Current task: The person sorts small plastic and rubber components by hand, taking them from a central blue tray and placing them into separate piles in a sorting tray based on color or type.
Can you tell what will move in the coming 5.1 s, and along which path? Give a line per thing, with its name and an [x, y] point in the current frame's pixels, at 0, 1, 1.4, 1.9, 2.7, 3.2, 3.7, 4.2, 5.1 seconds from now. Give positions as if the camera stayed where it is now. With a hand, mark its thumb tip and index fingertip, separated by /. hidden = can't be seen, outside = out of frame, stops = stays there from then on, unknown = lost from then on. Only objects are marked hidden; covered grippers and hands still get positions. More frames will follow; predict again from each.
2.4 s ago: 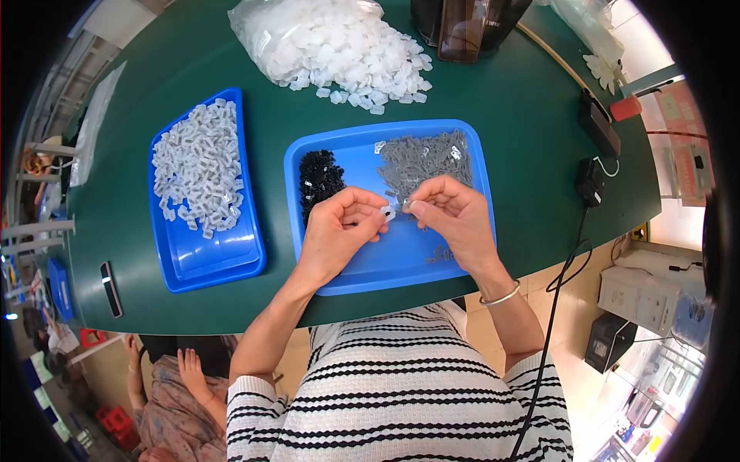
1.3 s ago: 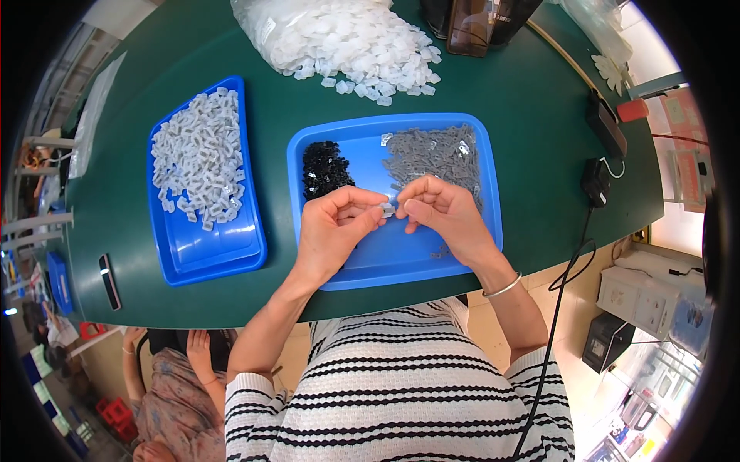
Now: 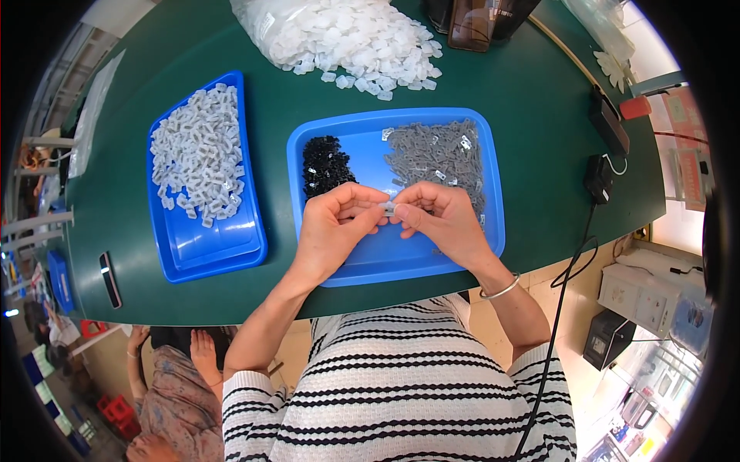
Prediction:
translucent white plastic housing: [388, 209] [208, 162] hidden hidden hidden hidden hidden hidden hidden
translucent white plastic housing: hidden hidden hidden [329, 79] [344, 123] [385, 174] [389, 176] [393, 177] [392, 194]
tiny black rubber piece: hidden hidden hidden hidden hidden [395, 178] [398, 183] [394, 178] [391, 197]
left hand: [380, 212]/[383, 200] [205, 172]/[203, 160] [206, 147]/[205, 134] [319, 85]/[320, 81] [332, 120]/[341, 123] [377, 179]/[384, 164] [385, 178]/[381, 169] [388, 188]/[387, 179] [382, 201]/[381, 189]
right hand: [397, 211]/[393, 210] [388, 210]/[379, 203] [410, 203]/[397, 195] [384, 205]/[381, 202] [404, 177]/[402, 173] [404, 181]/[402, 177] [405, 187]/[404, 182] [401, 184]/[404, 183] [395, 200]/[408, 177]

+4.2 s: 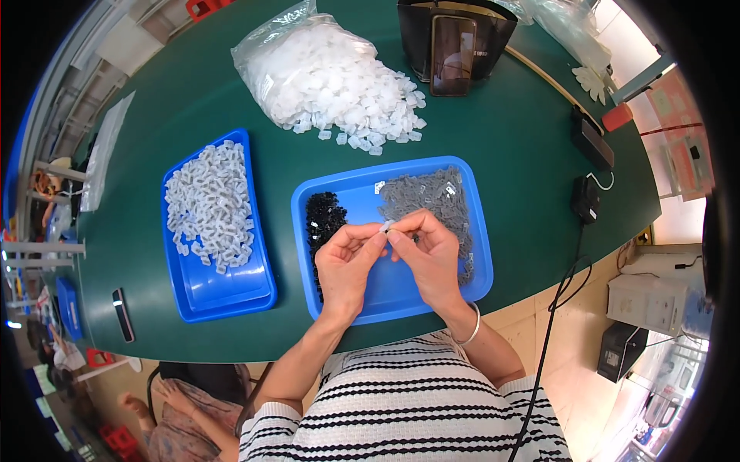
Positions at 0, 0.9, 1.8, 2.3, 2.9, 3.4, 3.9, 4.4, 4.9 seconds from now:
translucent white plastic housing: [386, 228] [386, 243] [367, 249] [372, 250] [388, 261] [394, 266] [394, 259] [389, 246] [392, 254]
small gray insert: hidden hidden hidden [407, 244] [405, 245] [400, 263] [400, 258] [407, 246] [394, 254]
tiny black rubber piece: [387, 229] [386, 245] [366, 249] [371, 250] [388, 259] [393, 265] [394, 258] [388, 246] hidden
left hand: [382, 238]/[381, 229] [378, 249]/[376, 239] [361, 254]/[361, 243] [367, 252]/[370, 242] [381, 260]/[385, 250] [389, 267]/[393, 259] [389, 258]/[391, 251] [384, 248]/[385, 241] [383, 255]/[388, 244]
right hand: [393, 234]/[396, 233] [389, 248]/[399, 226] [416, 253]/[410, 246] [419, 255]/[416, 247] [410, 249]/[412, 242] [406, 266]/[404, 262] [404, 260]/[408, 243] [413, 251]/[426, 217] [407, 257]/[395, 214]

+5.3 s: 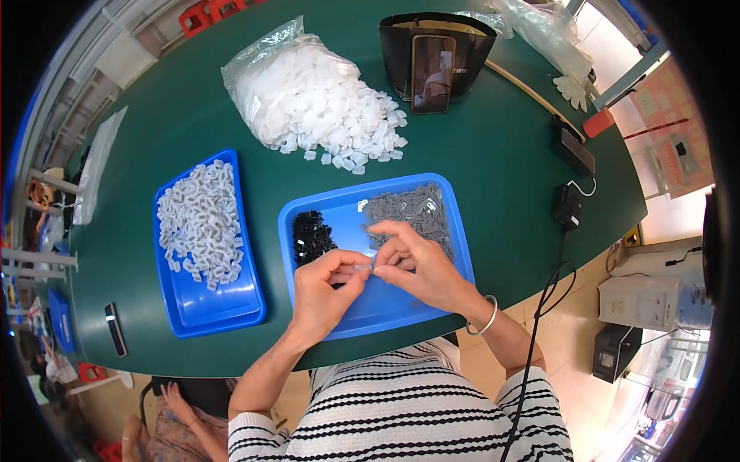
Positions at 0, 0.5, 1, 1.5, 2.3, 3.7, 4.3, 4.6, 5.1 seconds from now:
translucent white plastic housing: [371, 268] [374, 256] [371, 263] [330, 261] hidden hidden hidden hidden hidden
small gray insert: [372, 268] [375, 257] [372, 263] [330, 261] hidden hidden hidden hidden hidden
tiny black rubber piece: hidden hidden hidden hidden hidden [369, 255] [364, 262] [359, 266] hidden
left hand: [365, 273]/[366, 262] [364, 264]/[367, 248] [363, 266]/[365, 254] [313, 260]/[314, 247] [320, 202]/[322, 195] [358, 262]/[358, 245] [364, 269]/[364, 254] [358, 270]/[358, 258] [358, 272]/[356, 257]
right hand: [379, 273]/[374, 235] [386, 265]/[389, 266] [378, 267]/[386, 267] [374, 273]/[378, 266] [389, 266]/[388, 263] [379, 257]/[381, 252] [385, 268]/[378, 262] [368, 268]/[375, 257] [368, 270]/[368, 265]

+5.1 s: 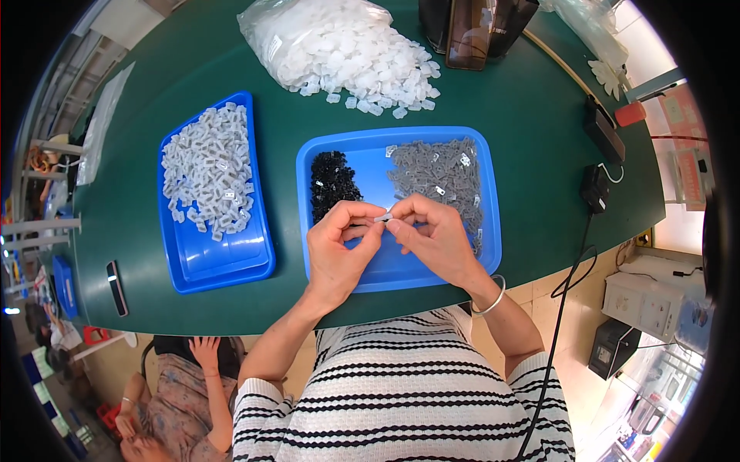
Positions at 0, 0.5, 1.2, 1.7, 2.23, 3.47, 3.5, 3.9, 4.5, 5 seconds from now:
translucent white plastic housing: [384, 217] [385, 234] [370, 226] [373, 224] [379, 225] [390, 227] [390, 227] [387, 226] [384, 242] [252, 186]
small gray insert: hidden hidden hidden hidden [400, 214] [392, 226] [392, 226] [388, 226] [384, 242] [252, 186]
left hand: [381, 227]/[380, 211] [382, 239]/[382, 229] [363, 232]/[368, 220] [368, 225]/[371, 218] [377, 227]/[376, 222] [381, 226]/[386, 218] [381, 226]/[386, 219] [379, 229]/[384, 219] [377, 241]/[382, 230] [241, 184]/[242, 177]
right hand: [392, 226]/[391, 221] [392, 240]/[400, 237] [410, 204]/[407, 197] [413, 201]/[412, 198] [408, 220]/[401, 213] [405, 229]/[403, 220] [404, 229]/[403, 220] [400, 229]/[397, 209] [388, 248]/[386, 221] [404, 207]/[403, 199]

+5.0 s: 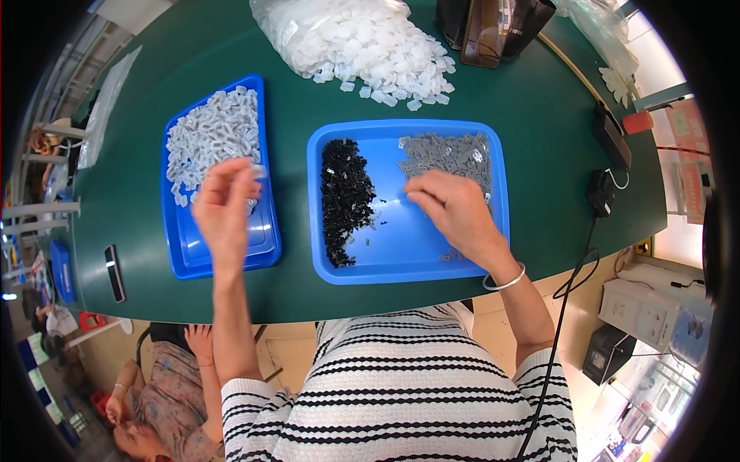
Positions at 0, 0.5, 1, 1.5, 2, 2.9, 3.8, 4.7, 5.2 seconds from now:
translucent white plastic housing: hidden hidden hidden [350, 94] [393, 184] [402, 184] [398, 188] [376, 214] [369, 205]
tiny black rubber piece: hidden hidden hidden hidden [403, 188] [406, 189] [398, 190] [375, 214] [369, 205]
left hand: [247, 170]/[248, 162] [252, 130]/[252, 121] [358, 100]/[358, 87] [344, 100]/[342, 100] [389, 180]/[395, 170] [391, 189]/[393, 180] [390, 195]/[390, 188] [368, 217]/[371, 209] [363, 209]/[368, 199]
right hand: [414, 200]/[413, 191] [392, 212]/[386, 206] [416, 223]/[413, 219] [429, 200]/[428, 197] [413, 191]/[410, 185] [412, 194]/[414, 189] [403, 198]/[409, 171] [445, 190]/[442, 185] [412, 186]/[404, 174]

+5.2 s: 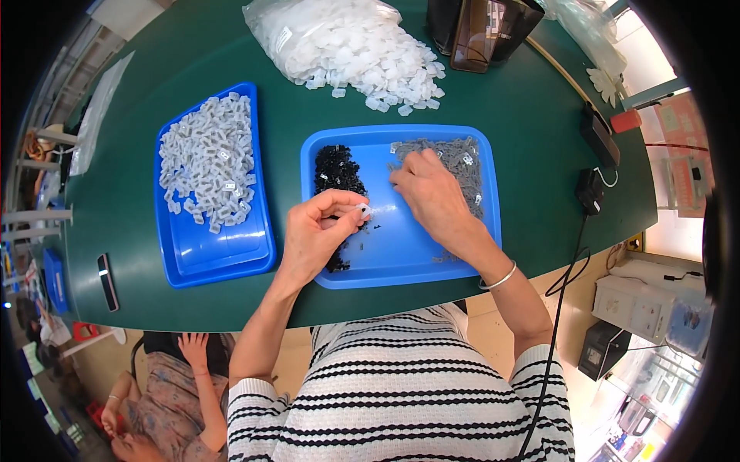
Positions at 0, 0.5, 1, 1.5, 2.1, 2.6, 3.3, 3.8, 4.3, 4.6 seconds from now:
translucent white plastic housing: [364, 209] [374, 201] [389, 205] [388, 206] [378, 219] [214, 169] hidden hidden hidden hidden
small gray insert: hidden [403, 195] [393, 203] [389, 206] [378, 219] hidden hidden hidden hidden hidden
left hand: [358, 212]/[363, 203] [371, 203]/[373, 191] [382, 209]/[384, 200] [380, 212]/[381, 199] [369, 222]/[374, 210] [210, 177]/[208, 167] [337, 95]/[338, 89] [396, 195]/[401, 188] [401, 204]/[400, 204] [400, 202]/[398, 204]
right hand: [405, 190]/[398, 179] [406, 190]/[405, 191] [401, 202]/[399, 204] [397, 204]/[399, 207] [382, 222]/[388, 225] [386, 237]/[379, 228] [406, 226]/[403, 223] [419, 200]/[420, 193] [414, 211]/[409, 192] [414, 207]/[419, 185]

